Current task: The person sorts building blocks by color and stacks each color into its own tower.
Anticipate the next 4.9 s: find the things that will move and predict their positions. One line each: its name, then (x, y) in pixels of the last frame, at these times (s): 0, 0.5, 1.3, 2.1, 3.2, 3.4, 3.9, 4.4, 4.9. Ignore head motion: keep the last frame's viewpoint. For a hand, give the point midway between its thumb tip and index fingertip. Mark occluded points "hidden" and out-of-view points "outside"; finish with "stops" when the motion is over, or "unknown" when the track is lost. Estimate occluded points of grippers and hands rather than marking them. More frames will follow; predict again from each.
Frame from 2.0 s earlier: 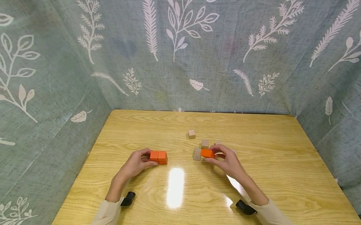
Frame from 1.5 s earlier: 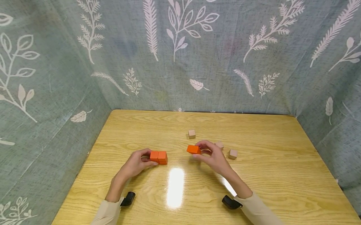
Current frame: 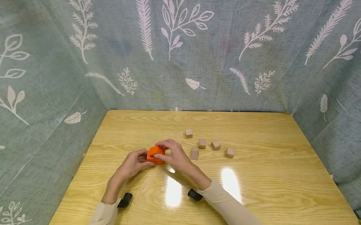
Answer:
plain wooden cube: (215, 145) (215, 145) (215, 145) (215, 145) (215, 145) (215, 145) (214, 145) (214, 148) (211, 158)
left hand: (149, 161) (149, 161) (149, 159) (155, 153) (184, 161) (187, 163) (190, 165) (191, 164) (194, 165)
right hand: (150, 151) (147, 154) (148, 155) (167, 154) (202, 145) (207, 144) (209, 145) (209, 150) (209, 158)

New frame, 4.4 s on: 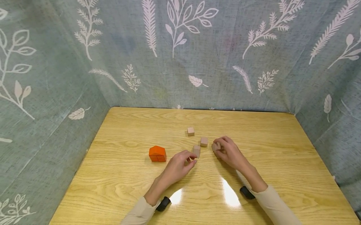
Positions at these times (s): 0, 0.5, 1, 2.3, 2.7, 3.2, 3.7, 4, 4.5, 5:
plain wooden cube: (216, 146) (213, 155) (211, 163) (211, 166) stops
plain wooden cube: (232, 151) (232, 151) (232, 151) (232, 151) (232, 151) (231, 151) (229, 156) (227, 162) (222, 167) (219, 168)
left hand: (193, 161) (195, 162) (202, 164) (208, 169) stops
right hand: (211, 148) (210, 156) (208, 163) (216, 159) (224, 150) (224, 152) (224, 158) (219, 163) (213, 169) (211, 170)

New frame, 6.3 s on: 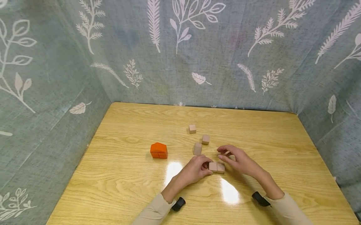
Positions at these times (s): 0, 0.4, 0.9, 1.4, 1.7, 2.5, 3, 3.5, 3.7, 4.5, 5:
plain wooden cube: (206, 139) (206, 139) (206, 139) (207, 140) (210, 142) (219, 150) (218, 158) (216, 164) stops
right hand: (214, 155) (211, 145) (204, 140) (203, 140) (205, 143) (214, 152) (213, 160) (210, 166) stops

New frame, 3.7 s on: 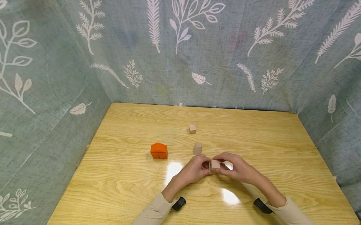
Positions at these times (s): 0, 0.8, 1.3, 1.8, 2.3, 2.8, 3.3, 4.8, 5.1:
plain wooden cube: (192, 129) (192, 129) (192, 129) (192, 129) (192, 129) (192, 129) (192, 129) (199, 132) (204, 133)
right hand: (210, 167) (209, 167) (210, 167) (212, 150) (207, 139) (202, 131) (195, 128) (194, 133) (198, 134)

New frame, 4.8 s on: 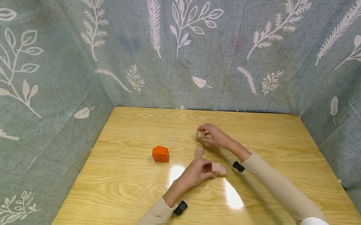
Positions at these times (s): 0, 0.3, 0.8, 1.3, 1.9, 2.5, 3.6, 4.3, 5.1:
plain wooden cube: (200, 134) (205, 136) (211, 140) (217, 147) (224, 159) (225, 167) stops
right hand: (195, 135) (199, 137) (206, 141) (213, 148) (220, 159) (219, 168) (216, 155) (203, 148) (196, 152)

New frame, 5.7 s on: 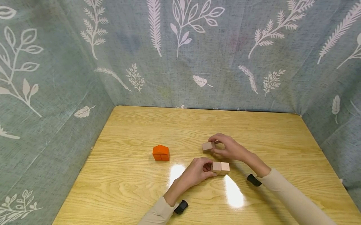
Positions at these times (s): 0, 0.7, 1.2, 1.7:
plain wooden roof-shaped block: (208, 146) (218, 150) (221, 159) (220, 165)
right hand: (206, 147) (216, 151) (220, 161) (218, 165)

